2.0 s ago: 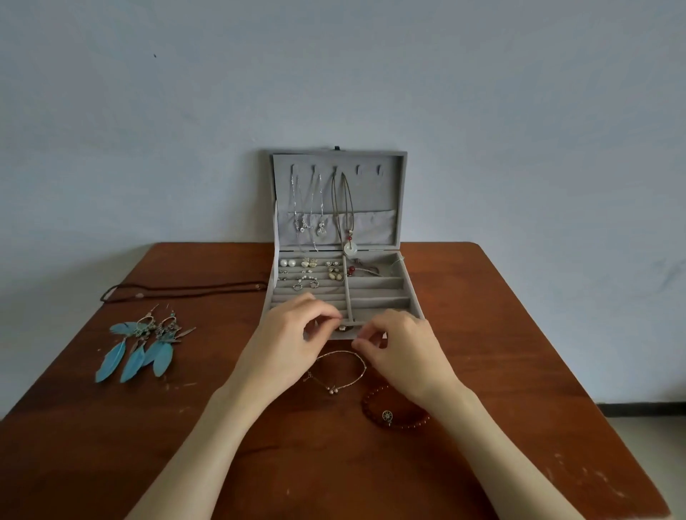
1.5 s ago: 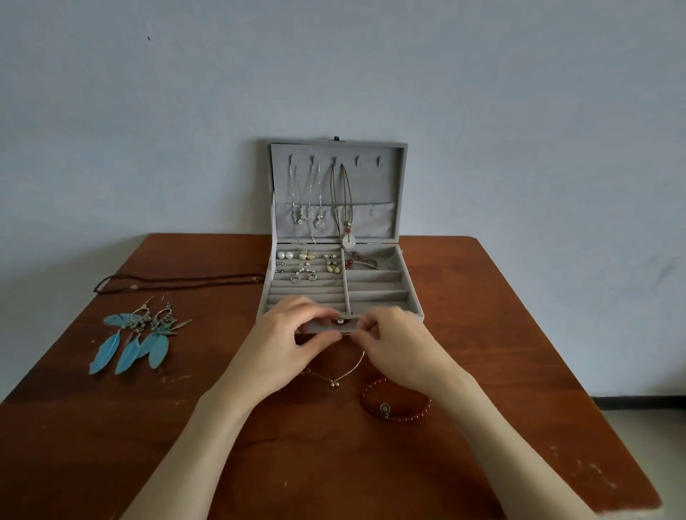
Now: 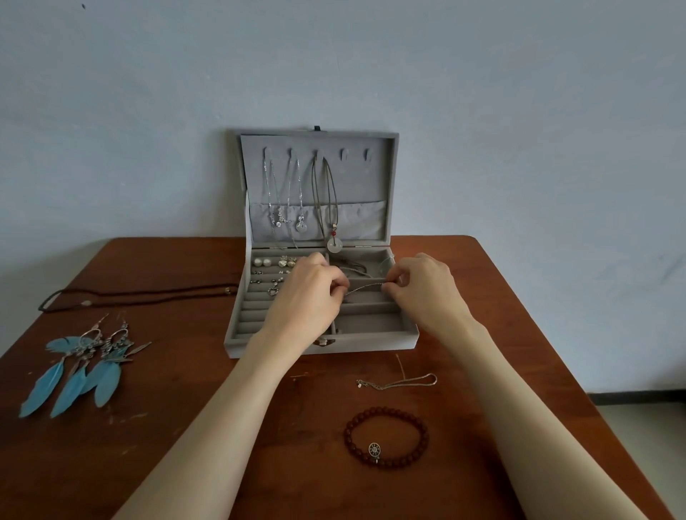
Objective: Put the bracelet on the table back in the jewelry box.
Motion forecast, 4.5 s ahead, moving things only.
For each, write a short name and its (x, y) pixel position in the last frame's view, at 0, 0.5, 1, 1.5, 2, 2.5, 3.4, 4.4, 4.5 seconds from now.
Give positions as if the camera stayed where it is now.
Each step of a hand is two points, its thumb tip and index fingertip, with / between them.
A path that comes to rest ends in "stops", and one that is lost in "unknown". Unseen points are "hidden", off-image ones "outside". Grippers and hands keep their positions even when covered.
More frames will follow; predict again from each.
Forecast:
thin silver chain bracelet: (398, 383) (398, 383) (392, 380) (388, 369) (378, 314) (373, 313) (369, 326) stops
red bead bracelet: (386, 437) (386, 437) (386, 437) (386, 437) (386, 437) (386, 437) (386, 437) (371, 269) (367, 261)
left hand: (346, 279)/(349, 277) (376, 325)/(375, 317) (381, 353)/(385, 343) (397, 366)/(392, 357) (346, 315)/(356, 307) (352, 304)/(355, 298) (384, 385)/(389, 373) (349, 261)/(349, 256) (344, 252)/(345, 247)
right hand: (387, 278)/(385, 275) (423, 320)/(418, 323) (415, 363)/(416, 364) (384, 332)/(387, 343) (412, 305)/(399, 308) (399, 300)/(391, 307) (395, 407)/(403, 411) (396, 264)/(397, 260) (391, 254)/(387, 251)

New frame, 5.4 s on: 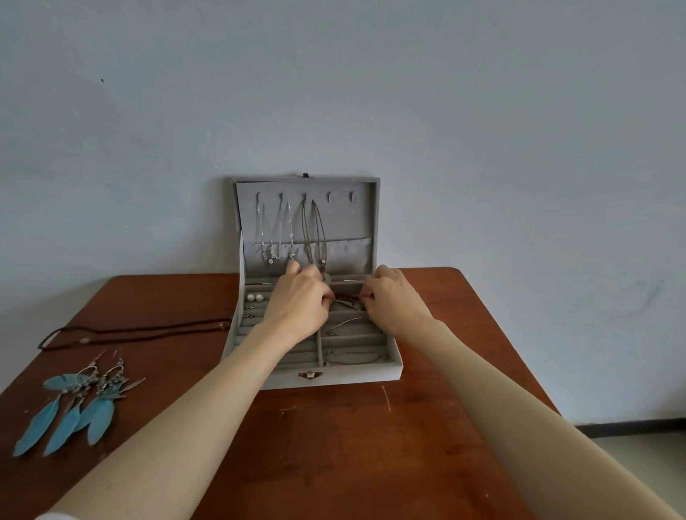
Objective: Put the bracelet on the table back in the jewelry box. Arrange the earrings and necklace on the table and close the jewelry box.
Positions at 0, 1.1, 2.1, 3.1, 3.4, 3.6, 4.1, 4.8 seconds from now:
blue feather earring: (56, 402) (56, 402) (74, 396) (430, 339) (424, 314) (429, 299) (432, 294) (432, 294)
blue feather earring: (101, 403) (101, 403) (148, 395) (470, 349) (455, 319) (449, 307) (453, 300) (453, 300)
left hand: (330, 289)/(337, 288) (59, 370)/(76, 348) (102, 337)/(113, 329) (441, 290)/(442, 288) (434, 274)/(435, 277) (428, 267)/(430, 267) (432, 256)/(430, 250) (169, 330)/(187, 319)
right hand: (370, 292)/(362, 293) (144, 361)/(147, 353) (160, 328)/(155, 336) (464, 292)/(468, 301) (455, 277)/(457, 287) (448, 268)/(449, 279) (459, 261)/(446, 262) (224, 323)/(217, 320)

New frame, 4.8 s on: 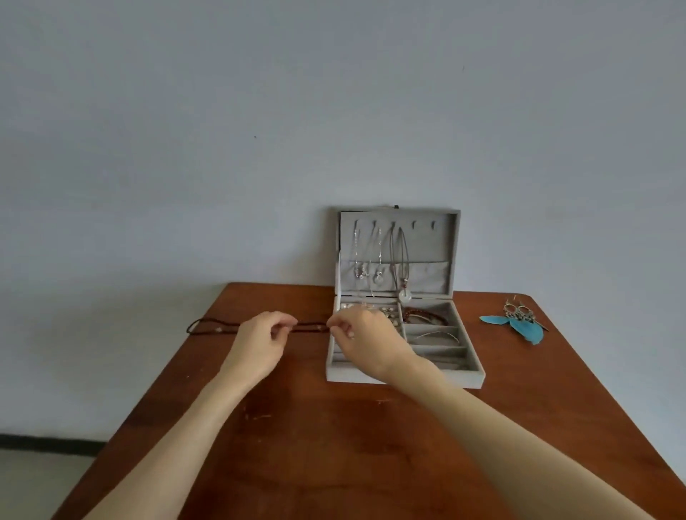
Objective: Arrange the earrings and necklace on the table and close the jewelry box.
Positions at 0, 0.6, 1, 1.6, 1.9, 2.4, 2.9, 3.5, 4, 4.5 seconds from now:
brown cord necklace: (234, 327) (277, 338) (278, 371) (517, 353) (573, 393) (593, 434) (588, 432) (625, 436) (628, 463) (628, 463)
left hand: (287, 325)/(299, 319) (258, 343)/(273, 330) (268, 316)/(283, 305) (431, 309)/(432, 309) (496, 303)/(496, 302) (518, 337)/(519, 327) (557, 390)/(555, 359) (587, 385)/(588, 354) (411, 290)/(410, 243) (349, 244)/(330, 218)
right hand: (335, 322)/(325, 320) (302, 345)/(303, 338) (327, 314)/(321, 326) (583, 344)/(574, 359) (643, 420)/(644, 439) (650, 484)/(655, 493) (588, 462)/(575, 402) (618, 456)/(606, 406) (467, 320)/(465, 290) (454, 220)/(446, 233)

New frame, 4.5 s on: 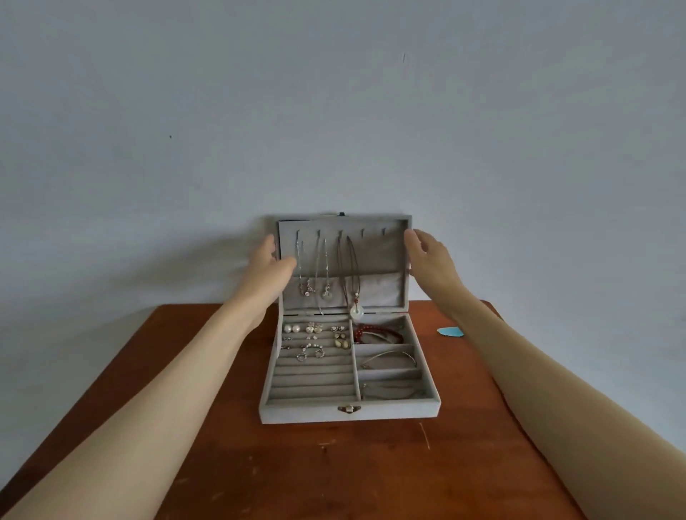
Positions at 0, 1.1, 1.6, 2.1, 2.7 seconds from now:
gray jewelry box: (346, 316) (349, 367) (352, 363) (349, 363) (298, 352)
left hand: (290, 259)/(270, 229) (265, 388)/(261, 372) (335, 372)/(304, 331) (358, 405)/(329, 339) (300, 392)/(288, 335)
right hand: (405, 228)/(399, 242) (441, 374)/(432, 374) (422, 379)/(430, 383) (424, 378)/(433, 378) (345, 379)/(374, 343)

